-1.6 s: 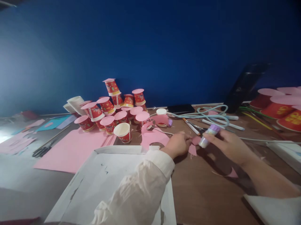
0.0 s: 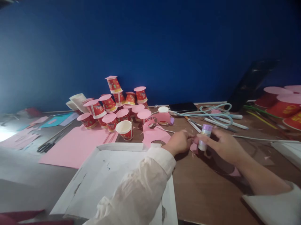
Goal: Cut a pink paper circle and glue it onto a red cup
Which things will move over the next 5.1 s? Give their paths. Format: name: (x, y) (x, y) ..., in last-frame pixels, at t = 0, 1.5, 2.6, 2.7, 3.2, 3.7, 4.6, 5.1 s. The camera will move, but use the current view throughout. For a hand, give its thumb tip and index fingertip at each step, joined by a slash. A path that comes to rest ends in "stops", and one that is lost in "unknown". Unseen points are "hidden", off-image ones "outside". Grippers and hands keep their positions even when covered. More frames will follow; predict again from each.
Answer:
purple and white glue stick: (205, 137) (214, 132) (224, 126) (225, 125) (228, 124) (219, 126) (211, 129) (208, 130)
purple glue stick cap: (172, 120) (172, 120) hidden hidden (188, 127) (193, 135) stops
left hand: (193, 139)/(194, 142) (193, 139)/(194, 142) (177, 120)/(177, 118) (175, 121)/(176, 117) (187, 129)/(190, 125) (194, 139)/(195, 133) stops
right hand: (197, 134)/(201, 139) (207, 128)/(208, 136) unknown

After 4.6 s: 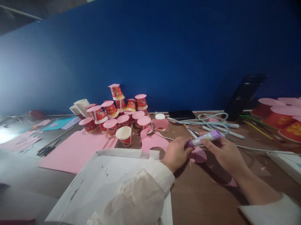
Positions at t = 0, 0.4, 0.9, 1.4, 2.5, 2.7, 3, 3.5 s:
purple and white glue stick: (207, 138) (204, 138) (230, 131) (233, 136) (234, 133) stops
purple glue stick cap: (190, 144) (189, 144) (216, 127) (219, 131) stops
pink paper circle: (198, 155) (198, 155) (198, 155) (198, 155) (194, 141) (193, 139) (193, 135) (192, 135)
left hand: (194, 147)/(194, 141) (192, 147)/(192, 141) (186, 143)/(184, 138) (190, 147)/(184, 147) (186, 138)/(182, 139) (186, 136)/(182, 137) (191, 138)/(186, 143) (187, 140)/(186, 144)
right hand: (200, 138)/(199, 135) (197, 138)/(196, 138) (236, 122)/(234, 134) (241, 124)/(228, 132) (199, 138)/(199, 140) (196, 139)/(200, 145) (195, 139)/(198, 144) (193, 139)/(197, 146)

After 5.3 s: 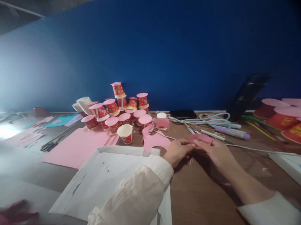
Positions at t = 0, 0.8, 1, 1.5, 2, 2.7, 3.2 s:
pink paper circle: (199, 139) (196, 137) (194, 135) (196, 137) (198, 137) (195, 138) (197, 141)
left hand: (196, 145)/(194, 147) (195, 142)/(192, 146) (194, 141)/(190, 146) (198, 141)/(192, 146) (198, 142)/(193, 146) (182, 137)/(187, 136) (184, 128)/(184, 134)
right hand: (193, 139)/(189, 137) (194, 140)/(193, 143) (193, 140)/(195, 146) (194, 140)/(193, 142) unknown

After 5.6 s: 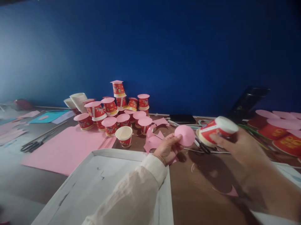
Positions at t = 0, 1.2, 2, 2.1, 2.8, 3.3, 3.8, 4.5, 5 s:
purple and white glue stick: (239, 143) (239, 143) (238, 137) (237, 136) (228, 137) (257, 145) (257, 146) (272, 137) (244, 137)
purple glue stick cap: (223, 137) (223, 137) (223, 129) (224, 128) (198, 139) (207, 148) (212, 153) (182, 135) (187, 144)
pink paper circle: (185, 135) (177, 139) stops
red paper cup: (216, 133) (205, 168) stops
left hand: (183, 134)/(178, 136) (177, 145)/(175, 133) (177, 144)/(178, 136) (178, 143)/(179, 134) (194, 142)/(194, 132) (208, 153)/(204, 140) (219, 159)/(200, 156) (184, 138)/(181, 133) (187, 145)/(184, 140)
right hand: (208, 133)/(212, 126) (232, 139)/(228, 138) unknown

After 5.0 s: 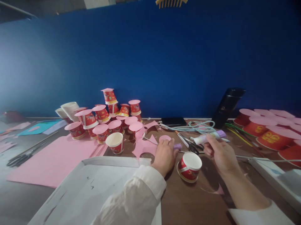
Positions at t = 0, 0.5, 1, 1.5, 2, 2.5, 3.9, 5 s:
purple and white glue stick: (210, 137) (218, 138) (207, 143) (205, 142) (207, 142) (206, 144) (206, 148) (212, 139)
purple glue stick cap: (177, 146) (178, 140) stops
red paper cup: (190, 167) (190, 163) (186, 158) (186, 157) (186, 157) (185, 156) (187, 158) (188, 158)
left hand: (177, 147)/(175, 142) (203, 177)/(186, 148) (196, 167)/(190, 156) (196, 168)/(190, 157) (197, 168)/(190, 156) (196, 167)/(189, 154) (196, 168)/(191, 158) (197, 171)/(190, 154)
right hand: (205, 133)/(207, 146) (215, 134)/(210, 140) (200, 140)/(199, 143) (198, 141)/(199, 145) (199, 140)/(201, 146) (197, 144)/(199, 146) (198, 144)/(200, 148) (204, 137)/(206, 143)

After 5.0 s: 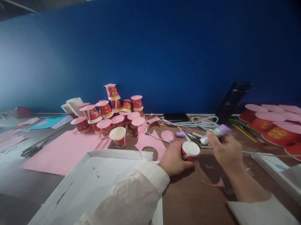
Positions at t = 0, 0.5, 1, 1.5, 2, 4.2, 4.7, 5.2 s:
purple and white glue stick: (215, 134) (213, 135) (211, 135) (208, 135) (206, 134) (206, 138) (207, 138) hidden
red paper cup: (190, 152) (190, 152) (189, 151) (189, 150) (187, 149) (185, 147) stops
left hand: (199, 164)/(192, 149) (199, 164)/(192, 148) (195, 164)/(193, 146) (198, 159)/(188, 147) (196, 159)/(190, 146) (194, 154)/(187, 142) (195, 157)/(185, 143) (192, 155)/(184, 141)
right hand: (207, 131)/(209, 138) (204, 132)/(205, 139) (202, 133)/(202, 136) (200, 133)/(202, 143) (199, 132)/(201, 141) (198, 139)/(196, 134) (198, 138)/(198, 136) unknown

